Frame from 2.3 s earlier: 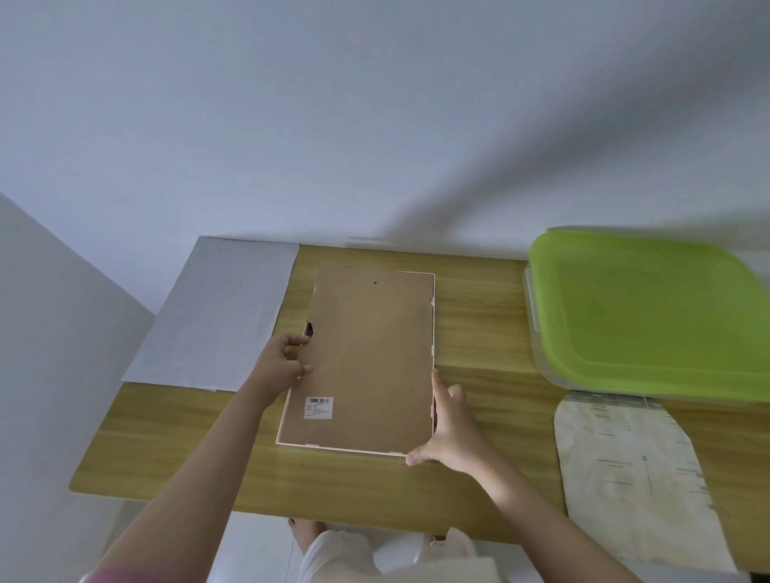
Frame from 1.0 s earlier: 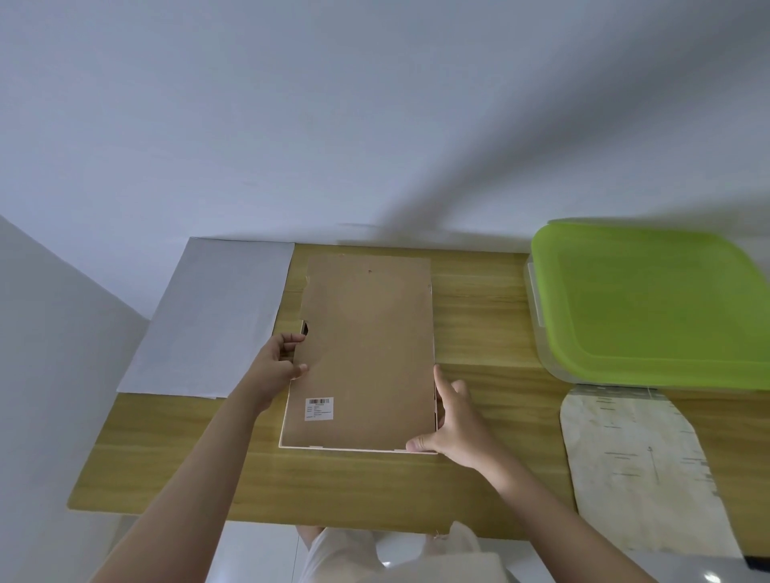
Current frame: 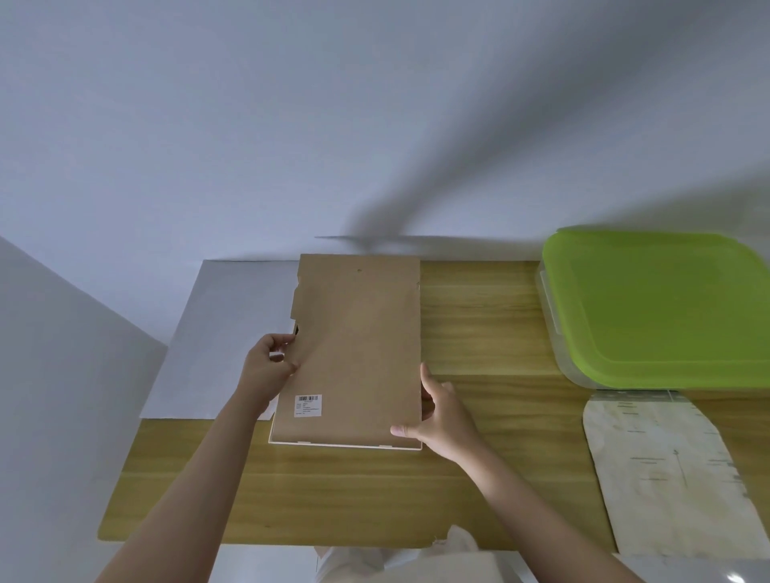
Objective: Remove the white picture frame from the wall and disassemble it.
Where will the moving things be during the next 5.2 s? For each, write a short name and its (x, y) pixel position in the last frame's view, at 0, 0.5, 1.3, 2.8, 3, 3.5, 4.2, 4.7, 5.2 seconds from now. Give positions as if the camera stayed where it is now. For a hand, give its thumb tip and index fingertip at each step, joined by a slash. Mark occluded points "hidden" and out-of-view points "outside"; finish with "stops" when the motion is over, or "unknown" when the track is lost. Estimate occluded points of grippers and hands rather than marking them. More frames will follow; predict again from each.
brown backing board: (355, 345) (374, 333) (492, 351) (489, 344) stops
car picture print: hidden (289, 412) (289, 412) (338, 349) (339, 347) (341, 345) (334, 342) (334, 308) (468, 404)
left hand: (293, 364)/(295, 340) (316, 347)/(313, 321) (458, 418)/(435, 362) (311, 380)/(298, 338) (300, 414)/(298, 342) (295, 423)/(299, 340) (293, 425)/(297, 340) (295, 372)/(293, 316) (366, 380)/(400, 344)
right hand: (391, 428)/(423, 359) (419, 422)/(448, 353) (556, 428)/(561, 392) (391, 347)/(411, 316) (380, 318)/(410, 286) (379, 317)/(407, 274) (397, 313)/(408, 281) (424, 280)/(437, 237) (591, 344)/(603, 318)

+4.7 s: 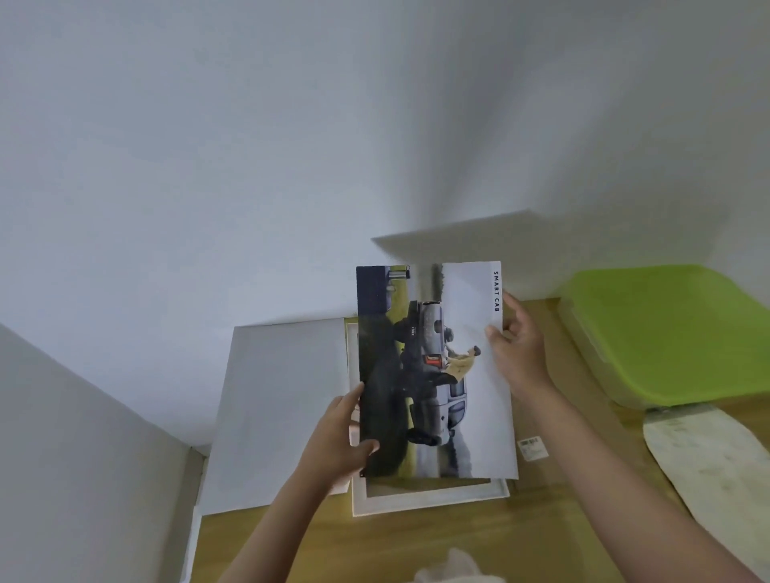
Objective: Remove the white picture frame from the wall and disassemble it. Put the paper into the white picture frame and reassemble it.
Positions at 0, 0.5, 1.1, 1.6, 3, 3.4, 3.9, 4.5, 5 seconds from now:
car picture print: (434, 369) (554, 431) (749, 497) (708, 491) (703, 452) stops
left hand: (380, 439)/(365, 381) (465, 437)/(497, 396) (677, 466)/(681, 446) (679, 479)/(643, 422) (454, 465)/(425, 432) (240, 483)/(216, 455) (227, 500)/(212, 449) (228, 499)/(212, 453) (207, 488)/(194, 445)
right hand: (490, 331)/(500, 291) (662, 375)/(665, 350) outside outside (528, 439)/(522, 422) (349, 393)/(351, 373) (315, 345)/(329, 330) (311, 348)/(305, 317) (307, 325)/(327, 300)

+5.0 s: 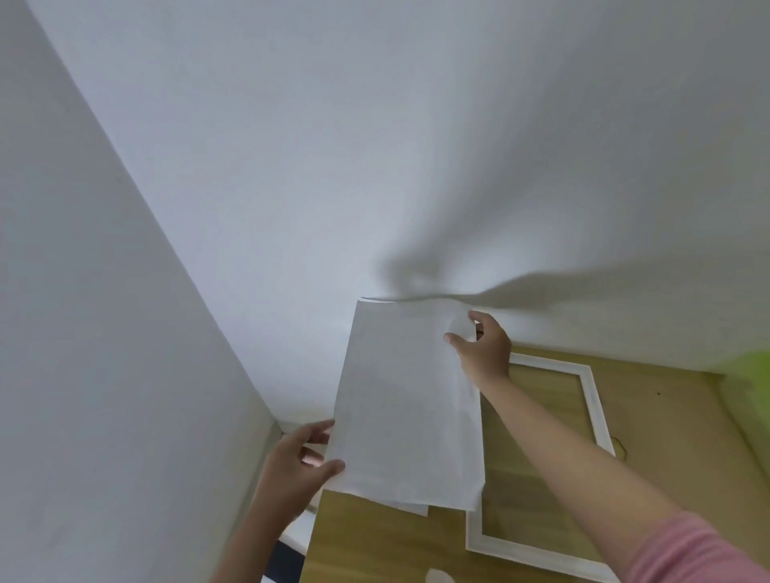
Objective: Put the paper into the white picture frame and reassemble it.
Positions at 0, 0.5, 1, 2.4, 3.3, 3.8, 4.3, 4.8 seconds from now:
brown backing board: (683, 469) (683, 469) (683, 469) (683, 469) (697, 476) (641, 461) (538, 451) (528, 452)
white Document Frame paper: (409, 400) (513, 449) (541, 453) (538, 452) (538, 452) (538, 452) hidden hidden
left hand: (342, 467)/(338, 423) (460, 516)/(449, 467) (503, 524)/(484, 480) outside/(679, 569) outside/(660, 531) (630, 569)/(591, 507) (516, 556)/(481, 498) (496, 555)/(467, 503)
right hand: (447, 335)/(468, 315) (563, 387)/(570, 370) (600, 418)/(596, 392) outside outside (734, 572)/(755, 518) (608, 542)/(629, 491) (595, 557)/(610, 502)

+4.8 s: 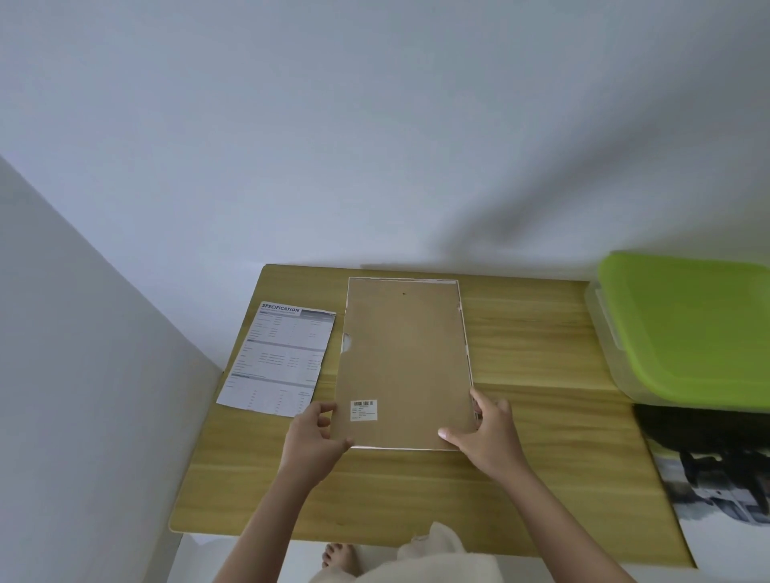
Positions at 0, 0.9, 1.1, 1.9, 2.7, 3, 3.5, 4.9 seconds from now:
brown backing board: (404, 361) (407, 357) (406, 357) (409, 362) (408, 368) (409, 369) (408, 369) (429, 297)
large white picture frame: (404, 359) (407, 357) (406, 357) (410, 362) (408, 368) (409, 370) (408, 369) (416, 296)
left hand: (354, 439)/(336, 404) (350, 438)/(347, 400) (349, 438)/(350, 399) (346, 440)/(351, 391) (374, 375)/(359, 335) (369, 381)/(357, 336) (371, 380)/(359, 336) (403, 343)/(392, 281)
right hand: (438, 432)/(463, 391) (448, 430)/(471, 376) (447, 429)/(467, 372) (446, 438)/(467, 381) (451, 349)/(461, 301) (449, 352)/(457, 301) (450, 350)/(455, 293) (401, 244)/(428, 164)

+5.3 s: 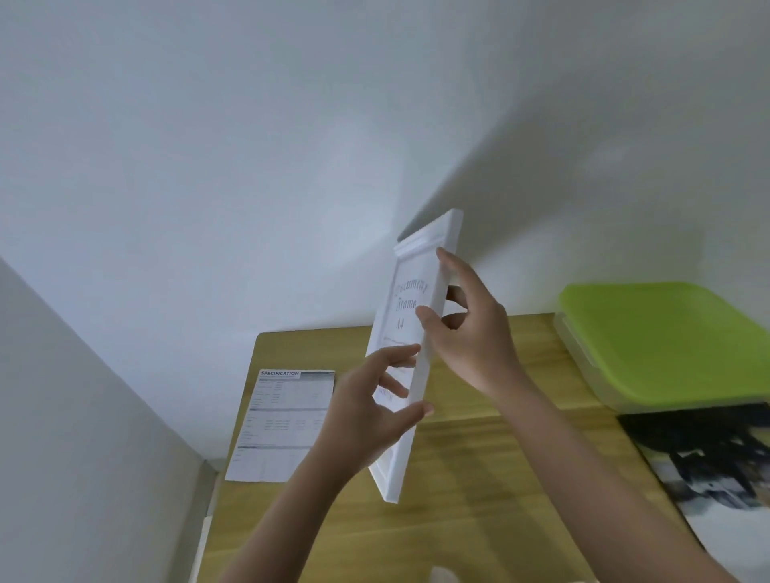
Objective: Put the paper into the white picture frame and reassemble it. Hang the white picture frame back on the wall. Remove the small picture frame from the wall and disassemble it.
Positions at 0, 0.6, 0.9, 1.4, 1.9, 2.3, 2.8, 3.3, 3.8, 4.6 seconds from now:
large white picture frame: (407, 349) (417, 329) (451, 266) (539, 25) outside outside outside stops
white Document Frame paper: (403, 343) (417, 329) (451, 266) (537, 29) outside outside outside stops
left hand: (435, 408)/(421, 346) (338, 348)/(343, 314) (367, 288)/(371, 250) (441, 58)/outside outside (452, 5)/outside (455, 2)/outside (459, 9)/outside outside outside
right hand: (420, 307)/(439, 247) (499, 281)/(502, 249) (548, 213)/(553, 173) outside outside outside outside outside outside outside

